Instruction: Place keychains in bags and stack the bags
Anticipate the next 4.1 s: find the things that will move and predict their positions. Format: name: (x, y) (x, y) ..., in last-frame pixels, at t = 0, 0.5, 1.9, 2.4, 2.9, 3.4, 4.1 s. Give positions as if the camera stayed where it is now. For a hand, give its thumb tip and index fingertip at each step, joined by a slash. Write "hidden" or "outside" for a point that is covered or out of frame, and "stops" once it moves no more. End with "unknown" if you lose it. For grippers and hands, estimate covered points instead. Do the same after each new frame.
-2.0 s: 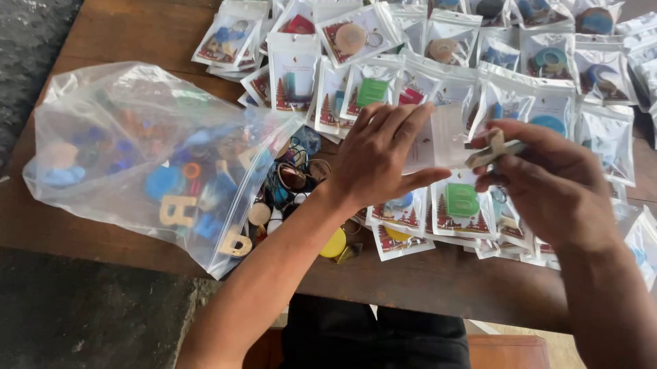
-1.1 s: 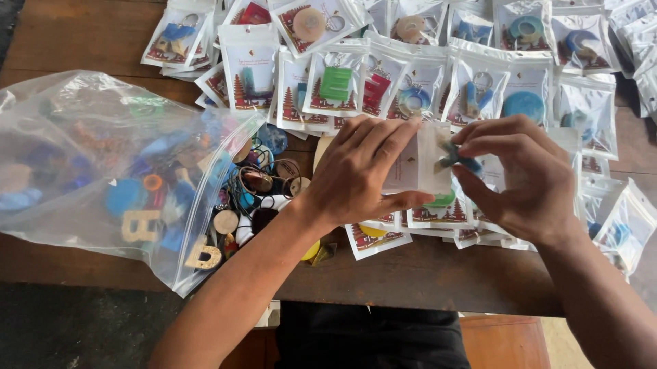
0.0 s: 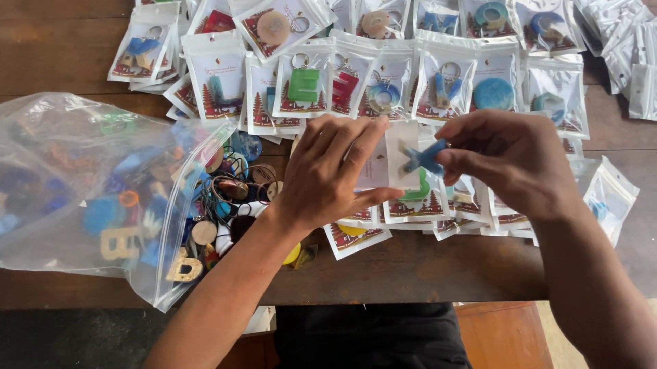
blue and cream letter X keychain: (423, 158) (396, 178) (373, 171) (385, 183) (387, 210) (385, 204) (444, 143)
small white printed zip pouch: (382, 159) (385, 171) (398, 163) (392, 168) (387, 191) (386, 184) (440, 129)
left hand: (408, 196)/(381, 121) (413, 213)/(392, 135) (390, 181)/(379, 137) (393, 191)/(396, 158) (382, 170)/(378, 186) (365, 162)/(365, 177) (351, 148)/(350, 155)
right hand: (439, 165)/(437, 145) (415, 184)/(428, 159) (439, 143)/(424, 161) (421, 155)/(418, 161) (409, 164)/(416, 176) (408, 161)/(415, 178) (472, 135)/(473, 110)

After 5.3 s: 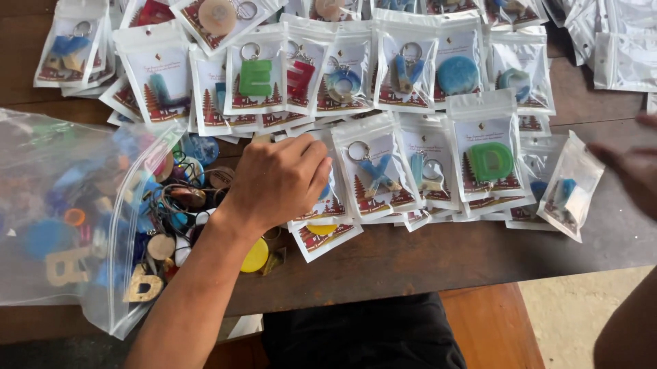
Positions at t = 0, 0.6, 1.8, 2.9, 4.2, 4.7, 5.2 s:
small white printed zip pouch: hidden hidden (548, 66) (344, 175) (362, 183) (331, 140) (337, 152)
left hand: (330, 156)/(317, 162) (331, 158)/(318, 166) (319, 148)/(317, 150) (343, 210)/(346, 135) (383, 221)/(371, 146) (359, 164)/(332, 104) (364, 178)/(348, 115)

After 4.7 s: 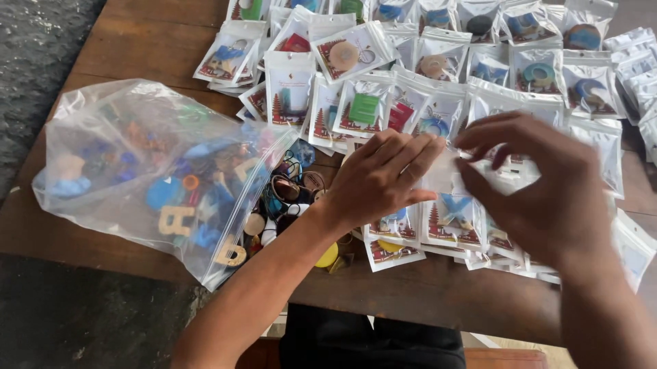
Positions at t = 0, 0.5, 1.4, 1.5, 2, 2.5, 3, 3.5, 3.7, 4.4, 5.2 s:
dark blue letter Q keychain: hidden hidden (303, 190) (344, 181) (511, 154) (468, 171) (440, 183) (446, 184) (449, 184) (439, 147) (441, 234)
small white printed zip pouch: (423, 169) (430, 179) (422, 172) (428, 164) (427, 169) (434, 169) (432, 178) (455, 208) (460, 184) (449, 140) (441, 217)
left hand: (437, 195)/(439, 141) (447, 206)/(451, 152) (438, 215)/(440, 136) (429, 203)/(428, 148) (448, 200)/(433, 133) (452, 199)/(438, 134) (456, 209)/(446, 144) (476, 244)/(483, 184) (437, 178)/(429, 128) (425, 168)/(421, 146) (437, 175)/(415, 194)
right hand: (455, 167)/(456, 146) (233, 230)/(243, 207) (316, 214)/(303, 172) (343, 203)/(343, 160) (501, 159)/(518, 127) (470, 167)/(468, 162) (450, 183)/(456, 189) (457, 213)/(445, 203) (450, 199)/(452, 186) (571, 157)/(498, 138) (445, 184)/(450, 203)

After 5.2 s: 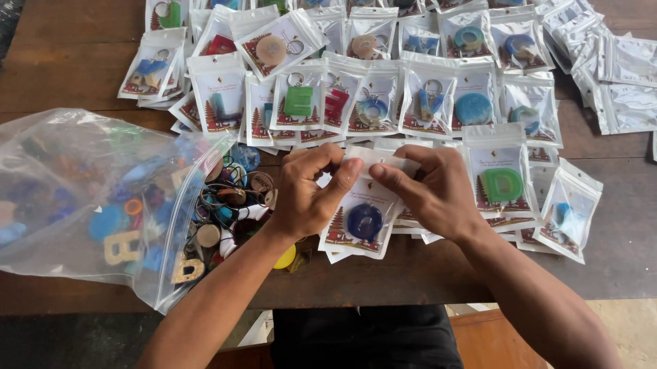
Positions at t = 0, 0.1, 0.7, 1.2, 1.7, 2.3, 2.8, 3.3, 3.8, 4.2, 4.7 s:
small white printed zip pouch: (394, 188) (394, 188) (394, 188) (394, 188) (394, 188) (413, 180) stops
dark blue letter Q keychain: (363, 221) (362, 217) (299, 159) (301, 164) (305, 160) (339, 184) (359, 203) (353, 200) stops
small white printed zip pouch: (368, 203) (365, 199) (292, 136) (293, 141) (299, 139) (337, 169) (357, 191) (351, 187) stops
small white printed zip pouch: hidden hidden hidden hidden hidden hidden hidden hidden (583, 87) (370, 236) (377, 219)
left hand: (358, 162)/(344, 184) (354, 157)/(342, 180) (245, 103)/(256, 131) (250, 107)/(258, 135) (257, 102)/(265, 133) (323, 131)/(317, 152) (374, 187)/(362, 140) (378, 193)/(362, 153) (363, 176)/(356, 146) (361, 219)/(386, 157) (369, 257)/(387, 154)
right hand: (369, 169)/(381, 187) (371, 167)/(387, 186) (344, 258)/(323, 194) (319, 237)/(303, 196) (333, 237)/(304, 218) (391, 230)/(389, 216) (498, 141)/(505, 123) (610, 109)/(610, 104) (656, 102)/(642, 93) (405, 194)/(396, 192) (389, 223)/(401, 207)

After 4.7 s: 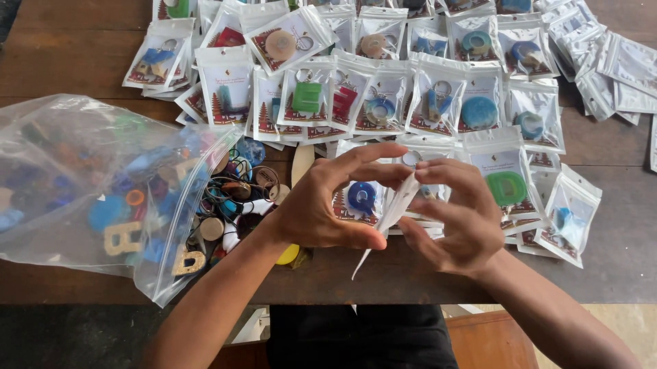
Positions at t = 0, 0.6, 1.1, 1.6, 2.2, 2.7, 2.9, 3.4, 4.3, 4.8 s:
teal and cream letter B keychain: hidden hidden hidden hidden hidden hidden hidden (222, 191) (408, 145) (394, 152)
small white printed zip pouch: (390, 215) (379, 212) (350, 165) (342, 140) (343, 150) (353, 150) (344, 150) (354, 142) (359, 149) (357, 151)
left hand: (383, 252)/(403, 150) (392, 252)/(403, 169) (397, 182)/(396, 153) (377, 169)/(380, 126) (377, 187)/(376, 133) (383, 180)/(384, 135) (375, 177)/(373, 130) (379, 169)/(368, 123) (389, 183)/(368, 121) (386, 183)/(365, 123)
right hand: (400, 220)/(414, 204) (406, 241)/(407, 214) (412, 185)/(399, 179) (272, 178)/(213, 167) (207, 167)/(203, 168) (189, 212)/(204, 199) (174, 201)/(197, 185) (241, 221)/(200, 169) (413, 154)/(412, 150) (403, 167)/(393, 145)

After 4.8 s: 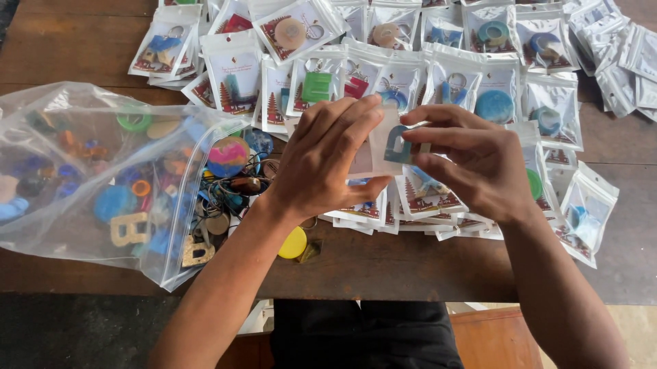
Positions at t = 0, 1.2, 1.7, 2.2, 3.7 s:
teal and cream letter B keychain: (407, 146) (389, 147) (387, 148) (385, 148) (364, 209)
small white printed zip pouch: (368, 144) (360, 150) (383, 171) (391, 148) (370, 195)
left hand: (396, 177)/(377, 115) (401, 176)/(389, 124) (419, 203)/(411, 157) (370, 136)/(370, 100) (389, 161)/(368, 189)
right hand: (416, 161)/(405, 138) (402, 158)/(402, 153) (389, 176)/(379, 164) (400, 164)/(400, 167) (392, 171)/(402, 184)

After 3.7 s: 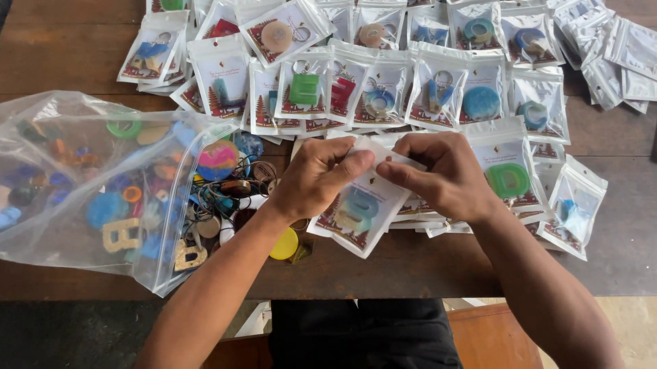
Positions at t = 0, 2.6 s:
teal and cream letter B keychain: (357, 208) (495, 91)
small white printed zip pouch: (363, 195) (495, 84)
right hand: (380, 169)/(391, 182) (605, 89)/(644, 76)

